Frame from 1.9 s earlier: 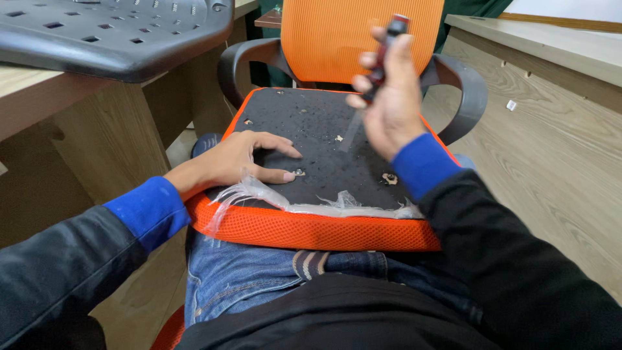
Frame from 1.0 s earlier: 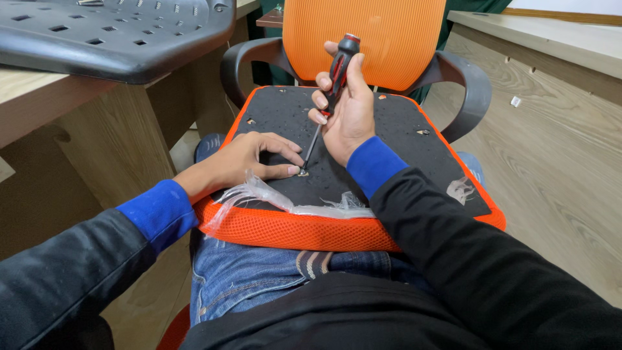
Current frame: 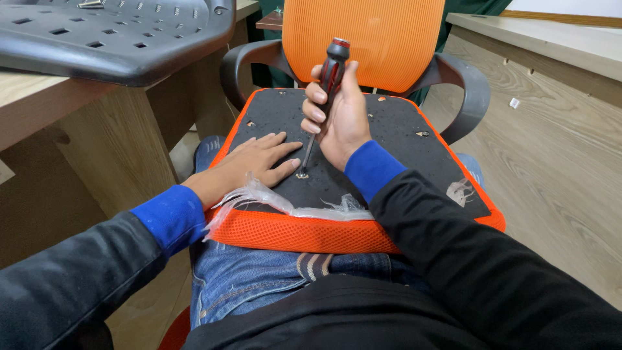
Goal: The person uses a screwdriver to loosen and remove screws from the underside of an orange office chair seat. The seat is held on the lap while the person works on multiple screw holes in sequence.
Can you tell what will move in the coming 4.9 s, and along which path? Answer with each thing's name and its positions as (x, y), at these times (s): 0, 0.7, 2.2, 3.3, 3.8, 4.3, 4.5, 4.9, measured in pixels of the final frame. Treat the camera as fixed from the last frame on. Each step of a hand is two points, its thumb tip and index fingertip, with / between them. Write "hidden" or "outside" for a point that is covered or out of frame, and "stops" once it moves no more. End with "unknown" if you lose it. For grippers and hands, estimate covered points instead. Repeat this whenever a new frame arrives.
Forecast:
left hand: (295, 171)/(299, 145) (305, 165)/(307, 161) (303, 176)/(297, 167) (298, 196)/(306, 154) (296, 162)/(291, 137) (298, 158)/(290, 136) stops
right hand: (358, 54)/(314, 70) (349, 51)/(306, 72) (368, 47)/(326, 70) (342, 54)/(303, 72) (361, 56)/(322, 77) (358, 56)/(314, 74) stops

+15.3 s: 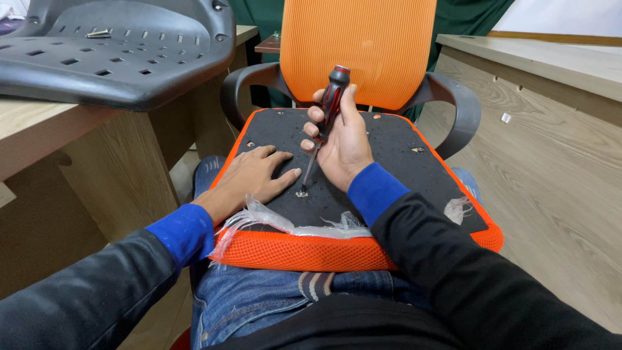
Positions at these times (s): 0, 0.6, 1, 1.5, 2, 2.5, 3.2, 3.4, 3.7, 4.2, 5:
right hand: (358, 82)/(319, 98) (361, 88)/(324, 100) (361, 86)/(322, 104) (362, 88)/(331, 103) (361, 80)/(322, 101) (366, 85)/(332, 101) (359, 87)/(330, 99) stops

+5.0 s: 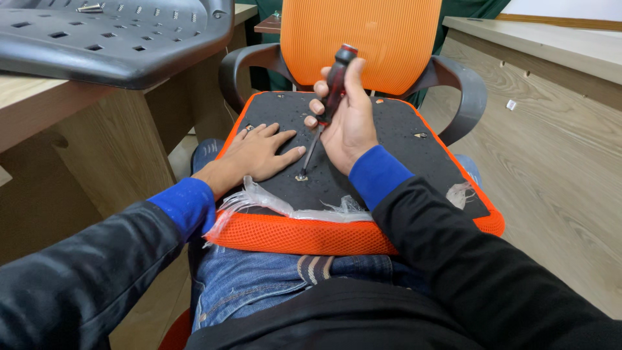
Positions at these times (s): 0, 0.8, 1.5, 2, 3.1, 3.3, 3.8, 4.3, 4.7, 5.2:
right hand: (367, 62)/(328, 76) (375, 59)/(331, 74) (382, 63)/(337, 77) (374, 59)/(331, 75) (376, 60)/(334, 78) (374, 62)/(340, 79) (382, 64)/(338, 76) (370, 64)/(342, 77) (368, 55)/(332, 73) (373, 58)/(332, 72)

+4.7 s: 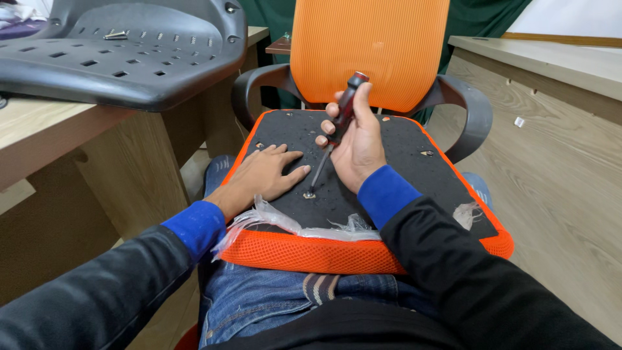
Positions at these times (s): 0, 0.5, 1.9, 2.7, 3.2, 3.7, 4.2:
right hand: (375, 84)/(340, 99) (379, 86)/(340, 99) (387, 87)/(351, 105) (376, 88)/(342, 101) (383, 89)/(344, 99) (379, 89)/(340, 102) (387, 88)/(344, 101)

